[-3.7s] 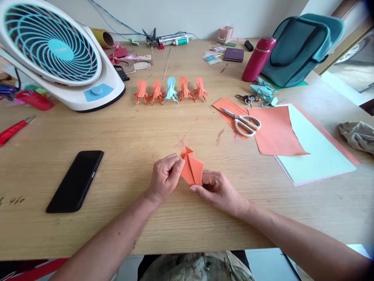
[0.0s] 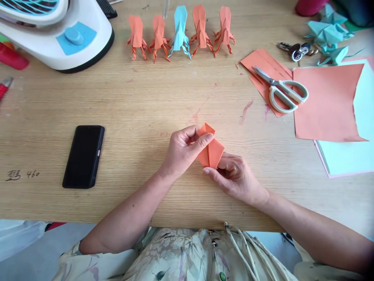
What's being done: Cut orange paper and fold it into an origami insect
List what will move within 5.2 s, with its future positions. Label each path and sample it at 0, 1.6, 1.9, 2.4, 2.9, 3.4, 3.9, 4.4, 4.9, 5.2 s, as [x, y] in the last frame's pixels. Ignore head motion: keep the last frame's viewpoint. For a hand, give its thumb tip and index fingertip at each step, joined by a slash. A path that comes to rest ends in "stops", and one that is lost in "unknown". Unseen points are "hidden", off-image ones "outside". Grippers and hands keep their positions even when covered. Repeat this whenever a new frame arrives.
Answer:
partly folded orange origami paper: [210, 148] [204, 148] [202, 146] [198, 142] [195, 140] [205, 155] [213, 145] [214, 142] [211, 153] [212, 161]
left hand: [215, 134]/[199, 148] [207, 128]/[194, 145] [204, 125]/[192, 143] [199, 123]/[189, 135] [198, 121]/[190, 132] [221, 142]/[198, 152] [215, 136]/[205, 149] [212, 136]/[208, 148] [218, 143]/[217, 140] [224, 151]/[233, 151]
right hand: [204, 170]/[226, 178] [204, 173]/[210, 183] [205, 173]/[213, 183] [228, 264]/[209, 265] unknown

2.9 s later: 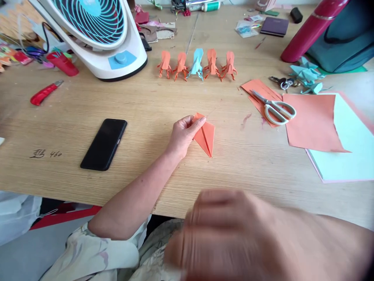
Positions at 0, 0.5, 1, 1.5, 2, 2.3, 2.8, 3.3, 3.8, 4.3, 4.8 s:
partly folded orange origami paper: [205, 135] [212, 147] [219, 139] [221, 137] [218, 143] [219, 149] [225, 136] [223, 136] [222, 168] [226, 175] [227, 174]
left hand: [209, 118]/[201, 128] [227, 134]/[207, 144] [222, 130]/[213, 142] [219, 130]/[215, 142] [225, 133]/[223, 135] [229, 139]/[236, 145] [200, 119]/[206, 117] [221, 136]/[217, 141] [217, 164]/[218, 162] [221, 170]/[227, 173] [223, 174]/[224, 173]

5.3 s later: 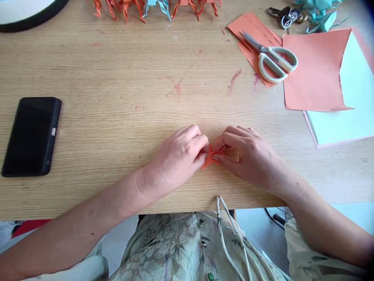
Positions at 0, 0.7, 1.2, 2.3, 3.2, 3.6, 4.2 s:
partly folded orange origami paper: [210, 156] [207, 154] [206, 153] [204, 152] [203, 152] [201, 151] [205, 151]
left hand: [202, 152]/[205, 158] [202, 157]/[204, 161] [197, 164]/[206, 161] [193, 173]/[210, 160] [204, 186]/[211, 160] [205, 187]/[208, 157] [205, 166]/[213, 160]
right hand: [216, 153]/[217, 154] [223, 163]/[214, 163] [231, 168]/[220, 168] [220, 181]/[214, 162] [226, 177]/[220, 162] [227, 175]/[217, 163] [227, 168]/[218, 164]

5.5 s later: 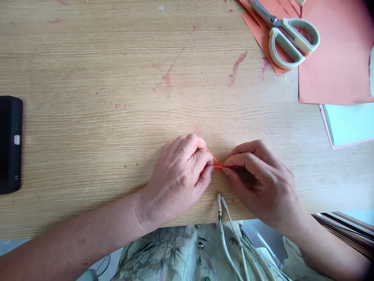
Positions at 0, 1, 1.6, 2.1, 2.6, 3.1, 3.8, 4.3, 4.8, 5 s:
partly folded orange origami paper: [214, 162] [215, 161] [213, 160] [210, 160] [213, 165] [214, 166] [210, 164] [209, 162] stops
left hand: [209, 161]/[209, 165] [211, 159]/[209, 166] [208, 160]/[208, 165] [206, 162]/[207, 164] [207, 159]/[209, 164] [206, 161]/[211, 162] [206, 165]/[208, 168] [208, 161]/[206, 165] [194, 159]/[204, 165] [199, 160]/[207, 164]
right hand: [230, 167]/[226, 169] [235, 181]/[220, 170] [232, 185]/[217, 169] [230, 183]/[217, 171] [229, 184]/[216, 171] [229, 177]/[219, 165] [219, 169]/[217, 171] [220, 166]/[220, 171] stops

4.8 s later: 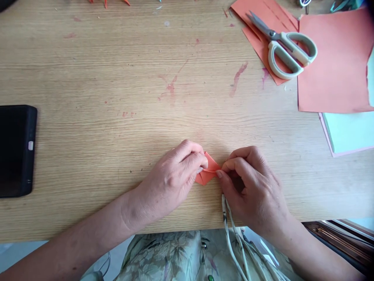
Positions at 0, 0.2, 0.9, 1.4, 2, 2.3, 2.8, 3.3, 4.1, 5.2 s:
partly folded orange origami paper: [208, 169] [209, 168] [212, 165] [213, 165] [216, 168] [215, 166] [214, 165] [213, 165] [211, 172] [210, 174]
left hand: [198, 165]/[207, 171] [202, 167]/[210, 171] [205, 165]/[207, 170] [206, 165]/[206, 169] [209, 164]/[206, 166] [210, 164]/[206, 167] [210, 164]/[206, 168] [216, 166]/[207, 167] [206, 164]/[209, 165] [205, 168]/[210, 170]
right hand: [223, 170]/[224, 177] [223, 170]/[223, 177] [223, 169]/[226, 178] [223, 169]/[226, 177] [232, 170]/[233, 179] [232, 190]/[222, 174] [231, 194]/[221, 172] [234, 194]/[224, 173] [230, 192]/[220, 172] [226, 178]/[221, 177]

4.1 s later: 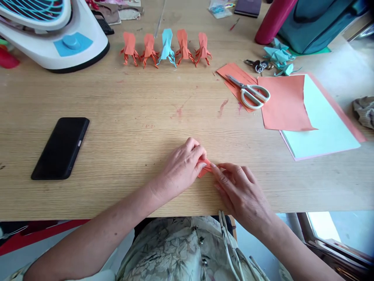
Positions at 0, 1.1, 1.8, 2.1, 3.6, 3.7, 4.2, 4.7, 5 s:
partly folded orange origami paper: [205, 167] [205, 168] [210, 169] [207, 171] [191, 138] [191, 138] [190, 140] [188, 143] [188, 144]
left hand: [202, 162]/[204, 162] [201, 163]/[205, 166] [204, 162]/[204, 164] [204, 166]/[204, 165] [193, 133]/[188, 138] [192, 133]/[188, 138] [190, 133]/[181, 142] [179, 124]/[179, 139] [190, 135]/[189, 133]
right hand: [220, 182]/[211, 165] [216, 169]/[213, 171] [215, 165]/[215, 169] [226, 162]/[221, 162] [184, 138]/[195, 147] [184, 140]/[195, 147] [182, 144]/[196, 151] stops

